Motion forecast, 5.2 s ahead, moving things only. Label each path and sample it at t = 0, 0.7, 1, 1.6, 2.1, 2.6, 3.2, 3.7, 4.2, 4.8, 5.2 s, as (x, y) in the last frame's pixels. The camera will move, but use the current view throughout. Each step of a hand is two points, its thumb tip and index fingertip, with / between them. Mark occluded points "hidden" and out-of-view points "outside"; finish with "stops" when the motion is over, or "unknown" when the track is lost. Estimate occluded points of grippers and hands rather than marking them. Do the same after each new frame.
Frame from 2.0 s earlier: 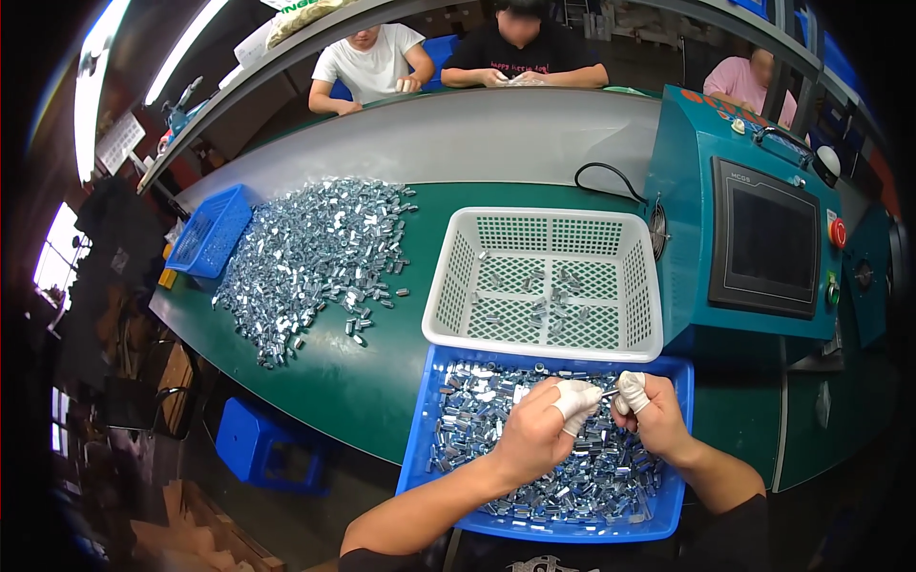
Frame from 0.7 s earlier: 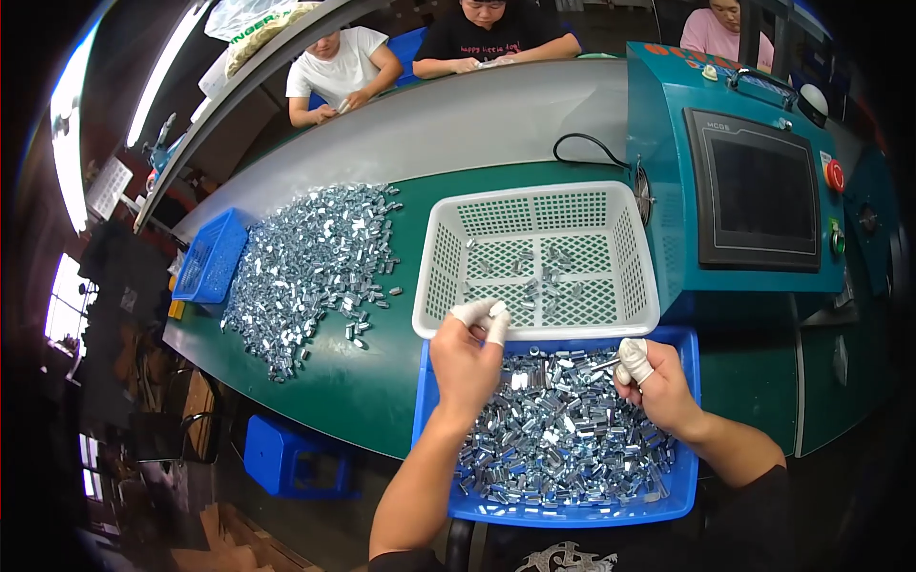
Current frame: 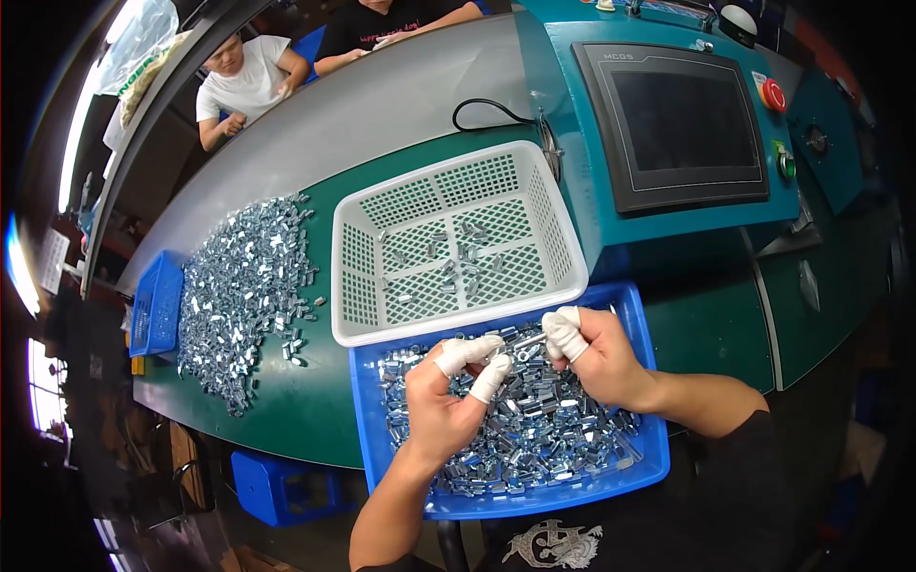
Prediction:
thin metal rod tool: (531, 342) (530, 355) (528, 356) (529, 355) (523, 361) (534, 342) (531, 340) (545, 337) (544, 338) (541, 341) (537, 343)
small silver metal sleeve: (504, 349) (517, 361) (516, 362) (520, 361) (511, 370) (519, 350) hidden hidden hidden hidden hidden
left hand: (505, 366)/(498, 346) (509, 373)/(510, 362) (509, 377)/(507, 362) (517, 373)/(507, 361) (525, 371)/(516, 355) (510, 360)/(509, 342) (469, 346)/(455, 341) (513, 369)/(494, 359) (487, 363)/(476, 353) (499, 368)/(488, 352) (528, 373)/(517, 354)
right hand: (544, 327)/(553, 360) (536, 347)/(536, 362) (537, 347)/(541, 368) (535, 339)/(549, 373) (535, 340)/(547, 375) (548, 320)/(553, 356) (544, 316)/(552, 357) (560, 311)/(569, 347) (560, 313)/(565, 345) (556, 312)/(566, 353) (549, 323)/(556, 356)

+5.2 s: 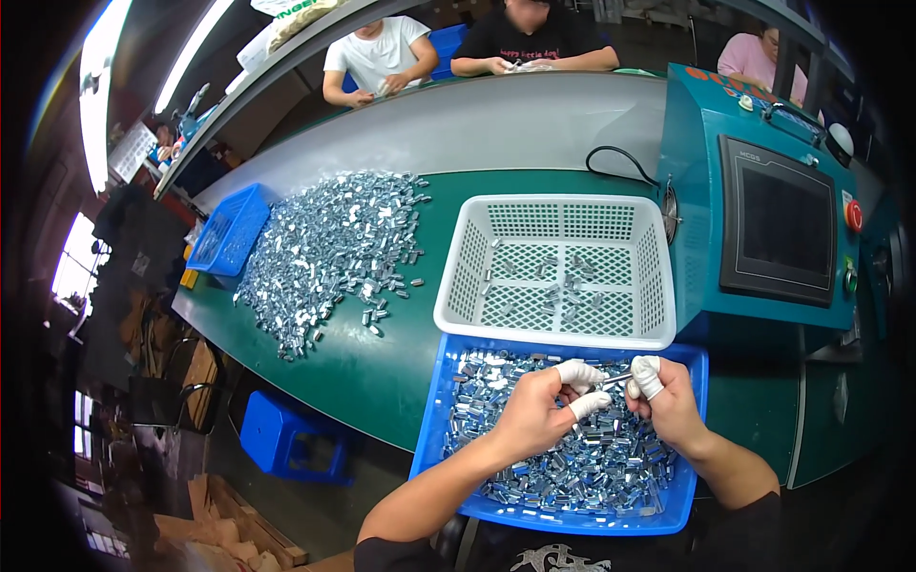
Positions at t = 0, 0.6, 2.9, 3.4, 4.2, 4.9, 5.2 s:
small silver metal sleeve: hidden hidden hidden (582, 387) (605, 397) stops
left hand: (603, 403)/(598, 384) (602, 404)/(606, 383) (570, 418)/(562, 404) (584, 398)/(573, 386) (599, 407)/(605, 396) (604, 395)/(604, 372) (607, 400)/(610, 381)
right hand: (634, 364)/(630, 395) (622, 383)/(619, 408) unknown

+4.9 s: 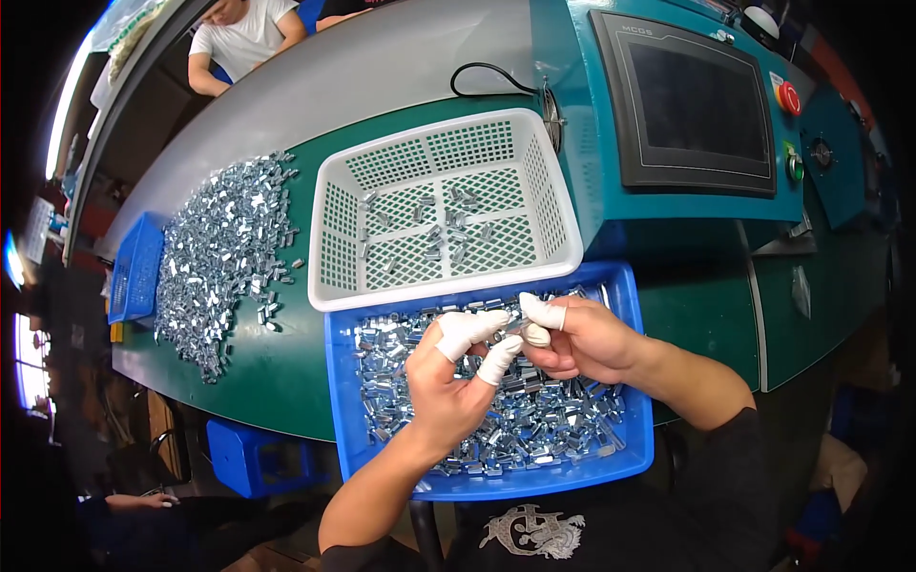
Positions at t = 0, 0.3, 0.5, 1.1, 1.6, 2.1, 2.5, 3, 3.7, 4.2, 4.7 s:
thin metal rod tool: (521, 323) (516, 333) (520, 303) (520, 317) (519, 318) (525, 309) (516, 320) (526, 328) (526, 330) (536, 308) (528, 322)
small silver metal sleeve: (511, 329) (508, 337) (435, 277) hidden hidden hidden hidden hidden hidden hidden hidden
small silver metal sleeve: hidden hidden hidden hidden hidden (497, 316) (495, 329) (512, 333) (508, 337) (502, 319) hidden
left hand: (510, 342)/(501, 317) (514, 348)/(509, 327) (433, 291)/(426, 276) (504, 359)/(491, 326) (502, 353)/(485, 343) (487, 329)/(493, 320) (491, 340)/(485, 319) (509, 344)/(504, 330) (499, 327)/(506, 367) (496, 333)/(492, 320) (501, 351)/(481, 332)
right hand: (529, 295)/(541, 340) (520, 311)/(534, 360) (540, 281)/(547, 325) (539, 289)/(547, 333) (537, 291)/(545, 334) (545, 287)/(548, 330) (535, 299)/(540, 340) (540, 310)/(544, 341) (540, 315)/(545, 346) (550, 289)/(556, 328) (546, 296)/(554, 337)

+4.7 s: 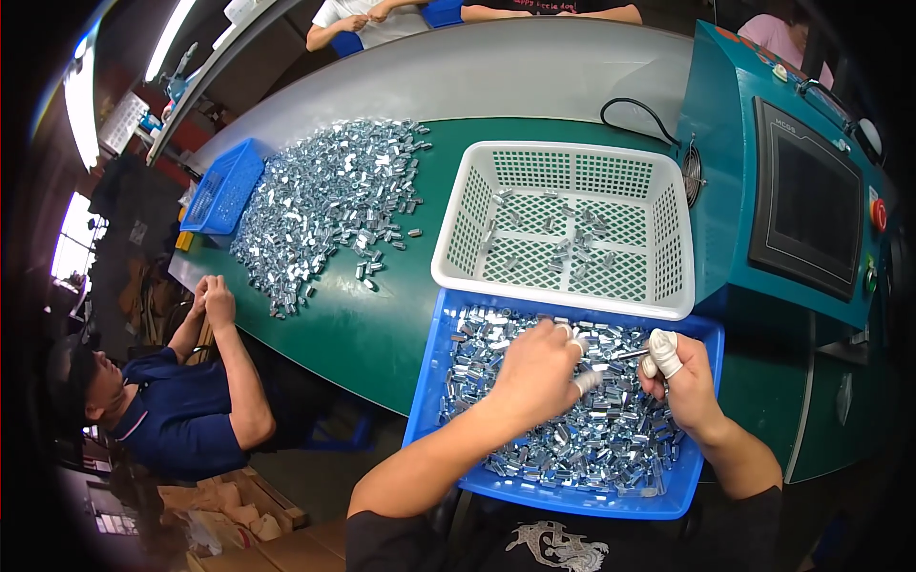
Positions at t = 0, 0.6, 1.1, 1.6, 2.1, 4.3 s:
small silver metal sleeve: hidden hidden (603, 342) (604, 353) (612, 368) hidden
left hand: (594, 373)/(581, 351) (596, 382)/(591, 370) (595, 352)/(593, 334) (595, 359)/(597, 343) (603, 380)/(603, 364) (573, 380)/(576, 360)

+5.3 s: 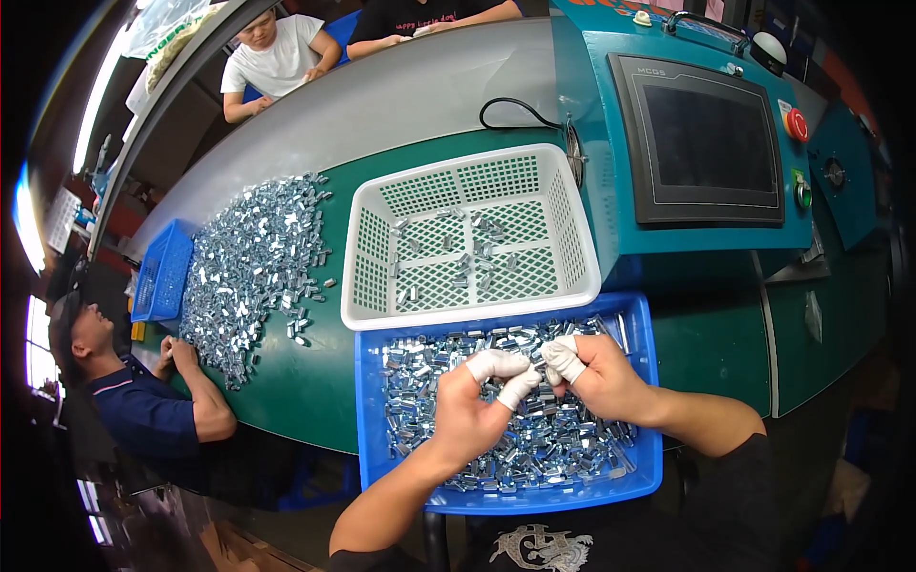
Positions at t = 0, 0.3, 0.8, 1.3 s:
thin metal rod tool: (541, 366) (545, 345) (542, 357) (543, 345)
small silver metal sleeve: (532, 368) (533, 350) (532, 361) (452, 309)
left hand: (532, 379)/(524, 366) (542, 384)/(513, 330) (536, 375)/(526, 349) (453, 325)/(446, 305)
right hand: (547, 351)/(553, 381) (562, 317)/(565, 365) (552, 330)/(552, 380) (559, 320)/(564, 364)

